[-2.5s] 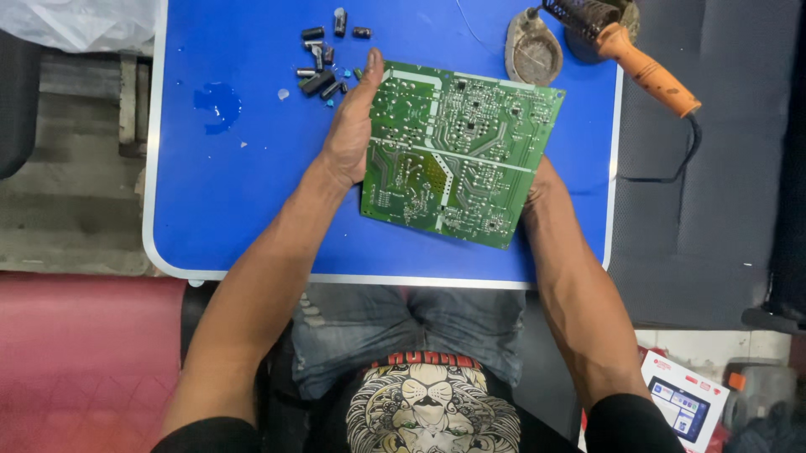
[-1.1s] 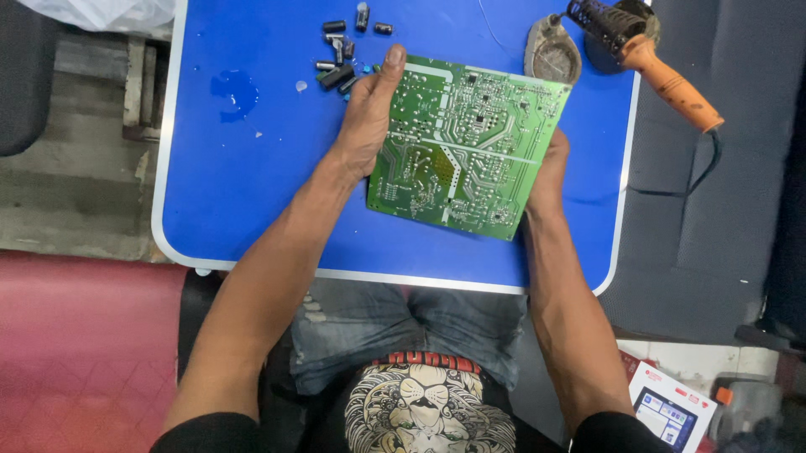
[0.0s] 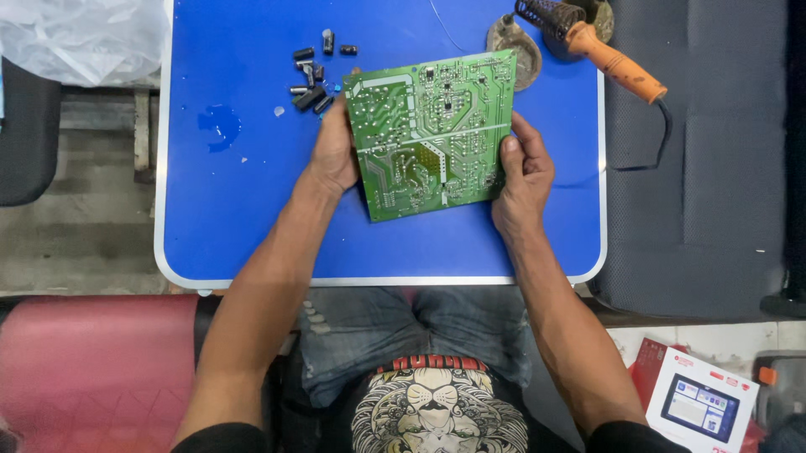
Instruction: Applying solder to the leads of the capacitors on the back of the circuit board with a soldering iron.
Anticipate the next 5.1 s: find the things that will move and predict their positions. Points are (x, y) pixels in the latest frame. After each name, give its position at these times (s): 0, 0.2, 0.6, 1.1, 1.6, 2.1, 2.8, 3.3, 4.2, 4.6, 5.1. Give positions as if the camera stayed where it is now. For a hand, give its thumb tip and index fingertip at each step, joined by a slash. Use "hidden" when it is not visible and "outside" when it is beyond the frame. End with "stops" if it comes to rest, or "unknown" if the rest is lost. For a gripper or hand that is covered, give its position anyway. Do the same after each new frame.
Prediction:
green circuit board: (431, 137) (431, 136) (430, 136) (436, 135) (434, 135) (429, 138) (429, 144) (425, 144) (431, 161) (427, 140) (429, 121)
orange-handled soldering iron: (592, 48) (592, 48) (592, 48) (592, 48) (592, 48) (592, 48) (592, 48) (592, 48) (592, 48) (606, 52) (610, 44)
left hand: (324, 84)/(349, 95) (329, 86)/(338, 73) (361, 101)/(378, 112) (397, 149)/(386, 121) (411, 171)/(400, 137) (313, 113)/(402, 113) (336, 106)/(414, 103) (322, 110)/(369, 100) (342, 132)/(346, 117) (336, 115)/(341, 100) (332, 84)/(345, 69)
right hand: (516, 139)/(519, 115) (518, 139)/(520, 116) (517, 140)/(516, 117) (521, 141)/(519, 114) (518, 143)/(512, 122) (516, 142)/(510, 124) (514, 148)/(507, 133) (511, 150)/(503, 133) (612, 106)/(620, 108) (630, 75)/(628, 55) (650, 63)/(645, 50)

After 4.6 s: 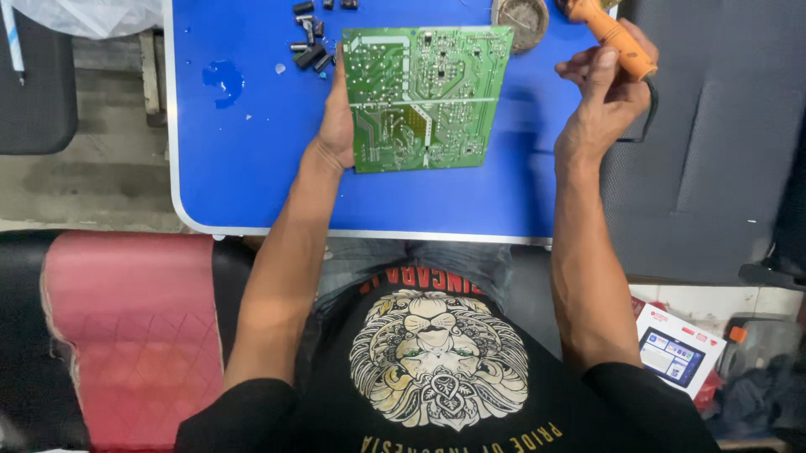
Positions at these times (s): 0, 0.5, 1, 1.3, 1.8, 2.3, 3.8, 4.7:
green circuit board: (423, 99) (425, 81) (425, 83) (425, 80) (426, 81) (428, 80) stops
orange-handled soldering iron: (600, 21) (600, 16) (617, 126) (504, 141) (481, 147) (473, 145) (467, 144) (468, 127)
left hand: (333, 73)/(340, 54) (329, 42)/(343, 21) (330, 44)/(342, 24) (330, 43)/(342, 23) (330, 45)/(346, 26) (330, 46)/(345, 26) (329, 49)/(346, 29) (339, 53)/(354, 31)
right hand: (615, 51)/(620, 26) (631, 42)/(631, 26) (625, 153)/(643, 156) (506, 171)/(520, 146) (480, 172)/(496, 159) (472, 171)/(487, 157) (467, 166)/(477, 154) (468, 155)/(480, 137)

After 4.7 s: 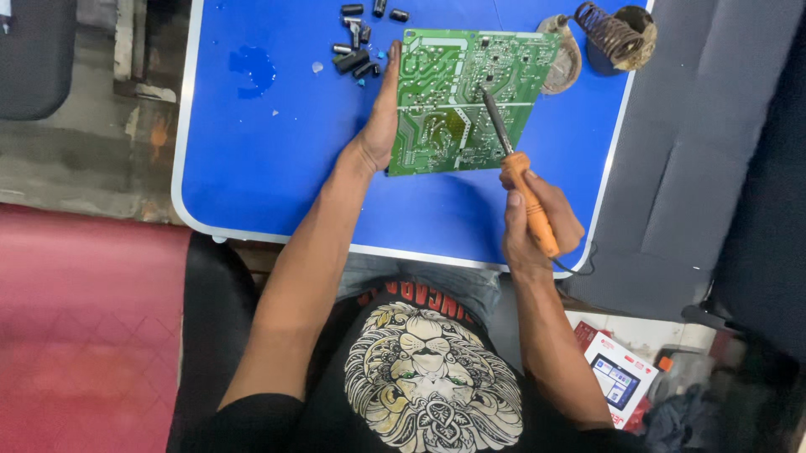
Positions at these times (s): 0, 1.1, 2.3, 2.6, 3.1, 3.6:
orange-handled soldering iron: (516, 165) (523, 164) (552, 151) stops
left hand: (386, 65)/(394, 43) (387, 64)/(401, 42) (388, 64)/(400, 45) (391, 65)/(400, 44) (366, 64)/(398, 53) (392, 64)/(404, 41)
right hand: (518, 194)/(530, 177) (526, 190)/(536, 174) (558, 166)/(561, 151) (561, 165)/(565, 153) (554, 170)/(558, 154) (554, 174)/(557, 155)

